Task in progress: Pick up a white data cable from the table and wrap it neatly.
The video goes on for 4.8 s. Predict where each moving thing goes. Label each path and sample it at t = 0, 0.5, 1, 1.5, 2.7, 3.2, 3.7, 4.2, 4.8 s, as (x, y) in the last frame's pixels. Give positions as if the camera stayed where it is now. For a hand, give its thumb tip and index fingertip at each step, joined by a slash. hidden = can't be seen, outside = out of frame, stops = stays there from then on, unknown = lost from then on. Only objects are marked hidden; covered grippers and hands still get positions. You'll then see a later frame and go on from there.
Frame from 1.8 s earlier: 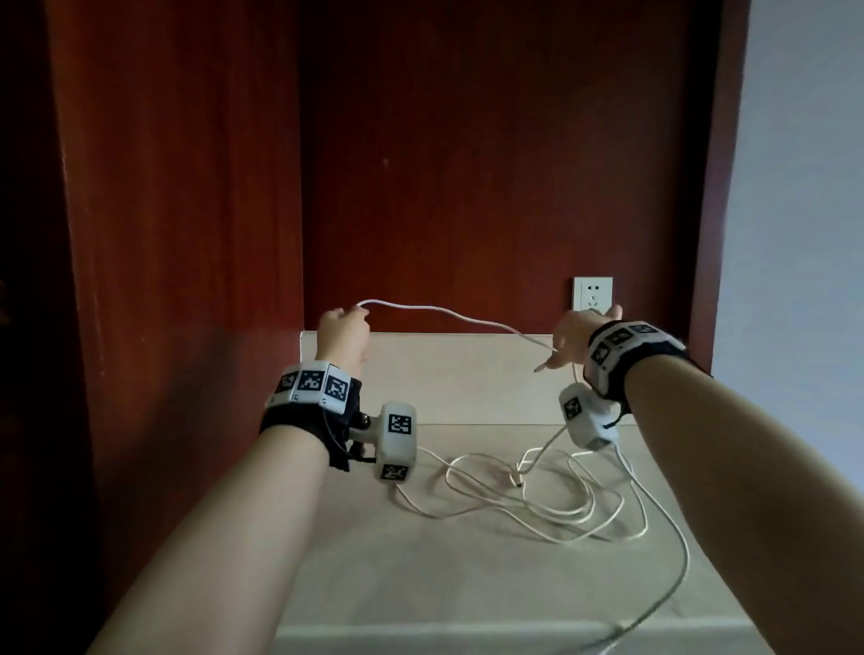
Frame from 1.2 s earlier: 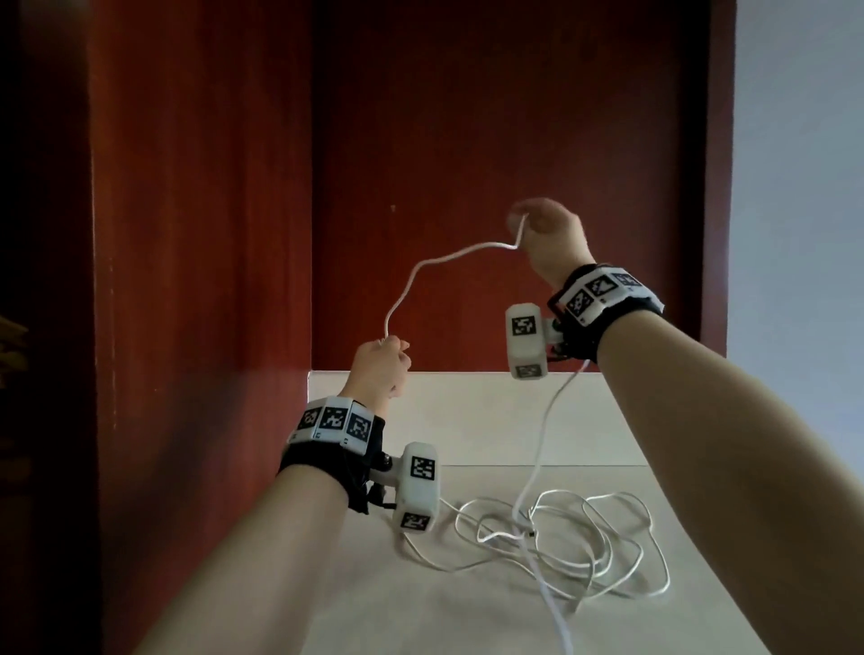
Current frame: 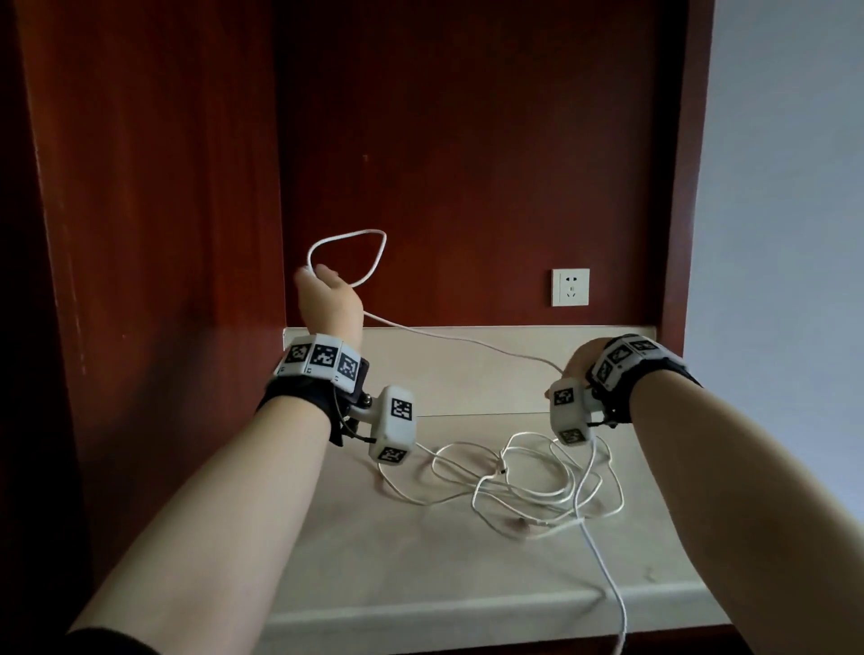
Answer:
white data cable: (439, 336) (433, 273) (446, 406) (444, 363) (434, 448) (361, 447) (360, 489) (425, 461) (380, 454)
left hand: (313, 266)/(318, 269) (332, 288)/(339, 299) (395, 374)/(399, 390) (381, 374)/(384, 394) (427, 451)/(464, 468) (343, 401)/(369, 379) (340, 419)/(342, 389) (428, 432)/(454, 476) (370, 401)/(405, 389)
right hand: (565, 397)/(570, 395) (491, 263)/(480, 258) (469, 374)/(457, 367) (491, 367)/(491, 362) (442, 440)/(448, 470) (396, 490)/(379, 492) (419, 511)/(406, 525) (449, 416)/(488, 423) (409, 455)/(411, 476)

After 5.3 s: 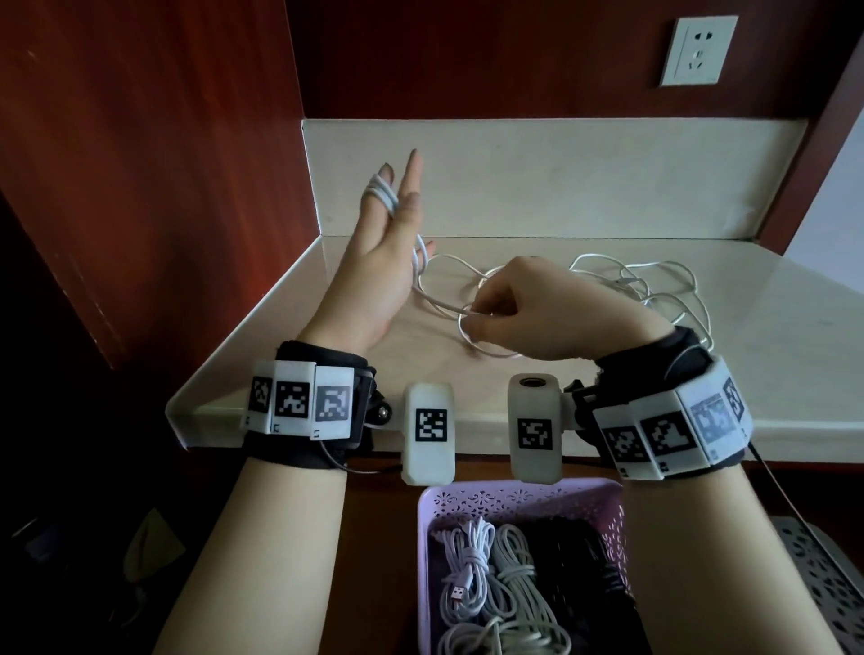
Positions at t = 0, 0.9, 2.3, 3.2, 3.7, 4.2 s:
white data cable: (405, 230) (450, 302) (426, 189) (422, 198) (479, 233) (460, 198)
left hand: (415, 194)/(406, 155) (485, 242)/(508, 305) (395, 192)/(410, 230) (345, 192)/(361, 227) (466, 237)/(457, 291) (436, 197)/(442, 242)
right hand: (463, 319)/(479, 343) (489, 209)/(514, 251) (443, 307)/(427, 281) (504, 236)/(508, 247) (544, 259)/(514, 245) (524, 235)/(508, 244)

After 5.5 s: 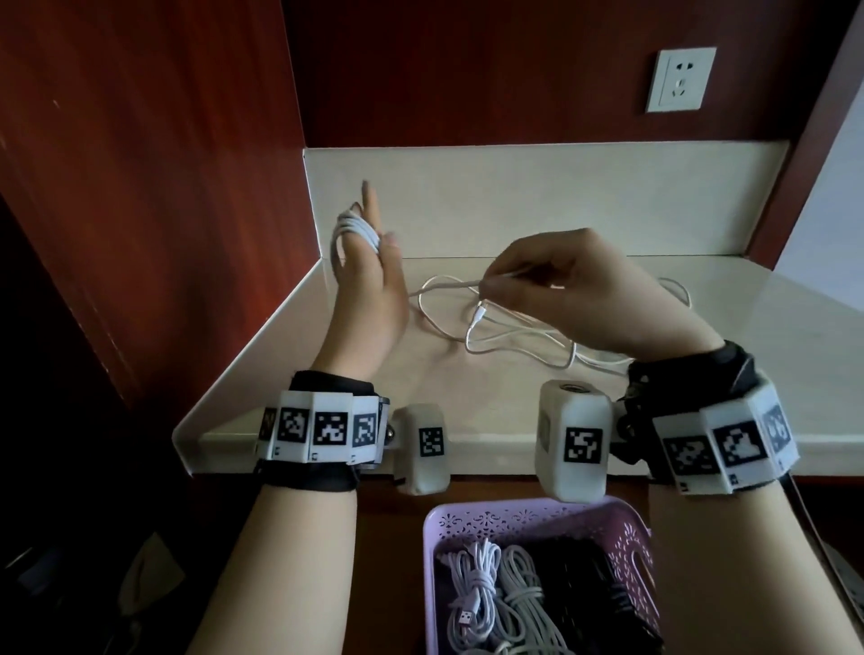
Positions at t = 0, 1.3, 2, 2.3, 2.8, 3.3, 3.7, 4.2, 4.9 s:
white data cable: (359, 235) (356, 247) (357, 273) (376, 252) (445, 331) (443, 361) (450, 361) (462, 353) (468, 306)
left hand: (390, 233)/(390, 241) (327, 208)/(366, 199) (324, 229)/(339, 234) (397, 245)/(396, 235) (480, 288)/(486, 341) (493, 334)/(457, 380) (491, 330)/(454, 372) (520, 325)/(495, 374) (480, 328)/(478, 285)
right hand: (479, 287)/(482, 299) (462, 319)/(448, 312) (426, 360)/(431, 374) (463, 280)/(468, 292) (485, 265)/(512, 278) (465, 362)/(430, 312) (476, 347)/(463, 337) (489, 316)/(474, 318) (450, 257)/(483, 283)

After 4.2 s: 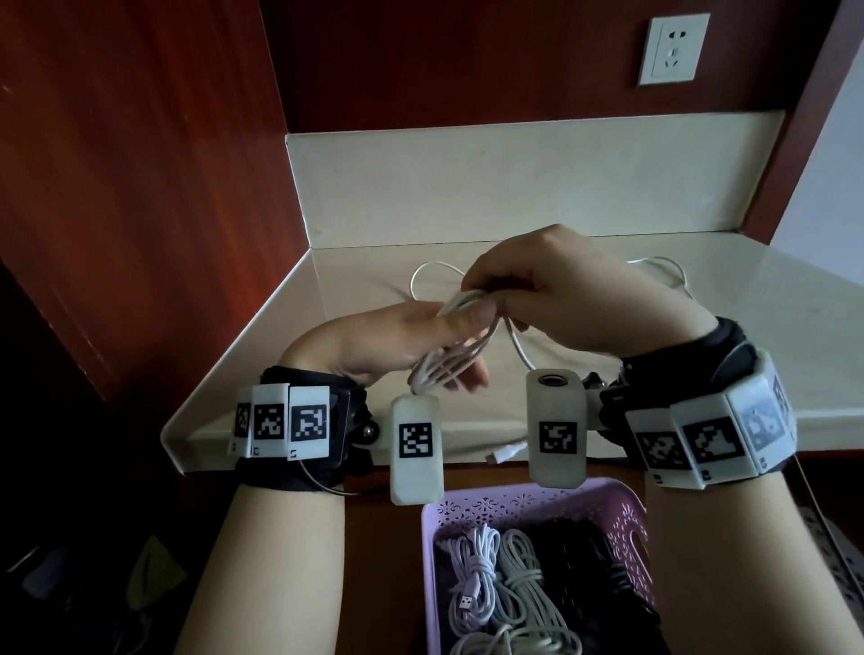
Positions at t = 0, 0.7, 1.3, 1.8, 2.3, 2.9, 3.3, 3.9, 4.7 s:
white data cable: (452, 340) (458, 292) (461, 290) (480, 296) (431, 268) (489, 317) (513, 343) (458, 251) (458, 324)
left hand: (510, 310)/(487, 361) (472, 314)/(468, 270) (478, 313)/(463, 219) (499, 315)/(466, 315) (440, 281)/(410, 307) (496, 359)/(434, 383) (515, 350)/(478, 353) (468, 306)/(442, 321) (467, 333)/(455, 351)
right hand: (479, 301)/(464, 304) (436, 241)/(472, 268) (462, 253)/(489, 284) (489, 254)/(522, 271) (465, 246)/(473, 285) (503, 317)/(519, 331) (461, 308)/(494, 307) (468, 307)/(482, 339) (467, 304)/(477, 315)

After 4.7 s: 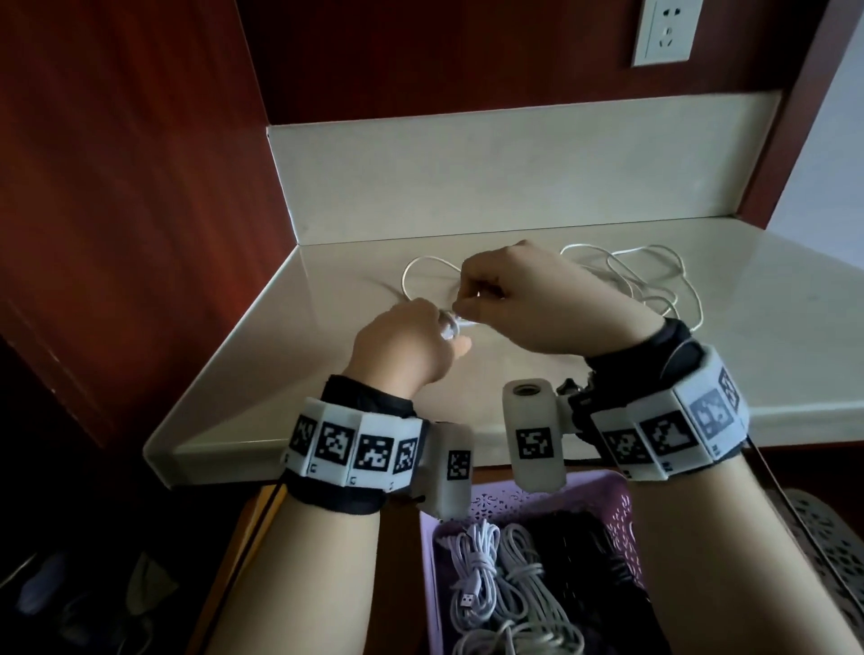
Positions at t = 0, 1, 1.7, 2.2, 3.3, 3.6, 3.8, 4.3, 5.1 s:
white data cable: (452, 324) (474, 298) (432, 270) (439, 228) (451, 224) (441, 225) (430, 220) (434, 229) (440, 236)
left hand: (462, 332)/(450, 351) (487, 349)/(474, 361) (413, 269)/(412, 306) (460, 275)/(448, 235) (454, 232)/(447, 221) (456, 241)/(451, 209) (448, 239)/(433, 190) (441, 250)/(438, 207) (434, 229)/(433, 213)
right hand: (461, 304)/(472, 315) (461, 321)/(467, 330) (444, 273)/(484, 302) (456, 240)/(465, 283) (469, 185)/(463, 153) (470, 192)/(456, 186) (464, 201)/(448, 193) (459, 216)/(439, 213) (454, 223)/(446, 231)

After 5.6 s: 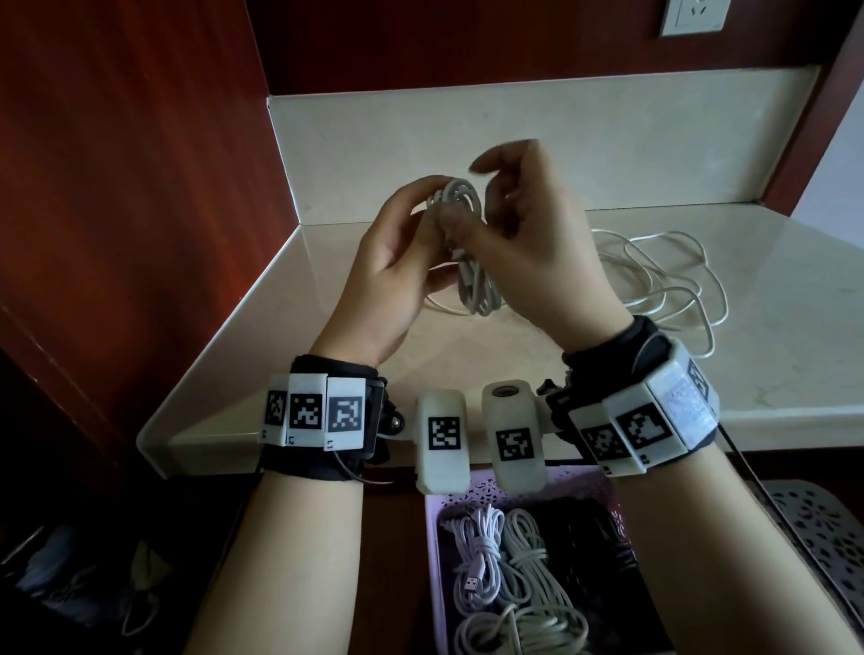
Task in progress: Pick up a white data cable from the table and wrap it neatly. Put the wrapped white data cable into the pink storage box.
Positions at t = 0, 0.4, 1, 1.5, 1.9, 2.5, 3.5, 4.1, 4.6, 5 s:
white data cable: (467, 249) (462, 242) (451, 229) (507, 309) (588, 472) (603, 569) (628, 602) (525, 544) (538, 581) (555, 600)
left hand: (438, 210)/(456, 188) (444, 209)/(454, 189) (433, 185)/(435, 173) (477, 262)/(493, 262) (511, 424)/(538, 420) (555, 543)/(525, 546) (584, 593)/(576, 574) (481, 513)/(490, 514) (487, 540)/(482, 535) (571, 470)/(550, 471)
right hand: (445, 206)/(469, 177) (460, 201)/(450, 190) (435, 208)/(450, 176) (504, 306)/(493, 247) (554, 481)/(539, 439) (602, 595)/(543, 538) (636, 607)/(645, 595) (537, 550)/(544, 544) (536, 568)/(555, 580) (606, 459)/(618, 485)

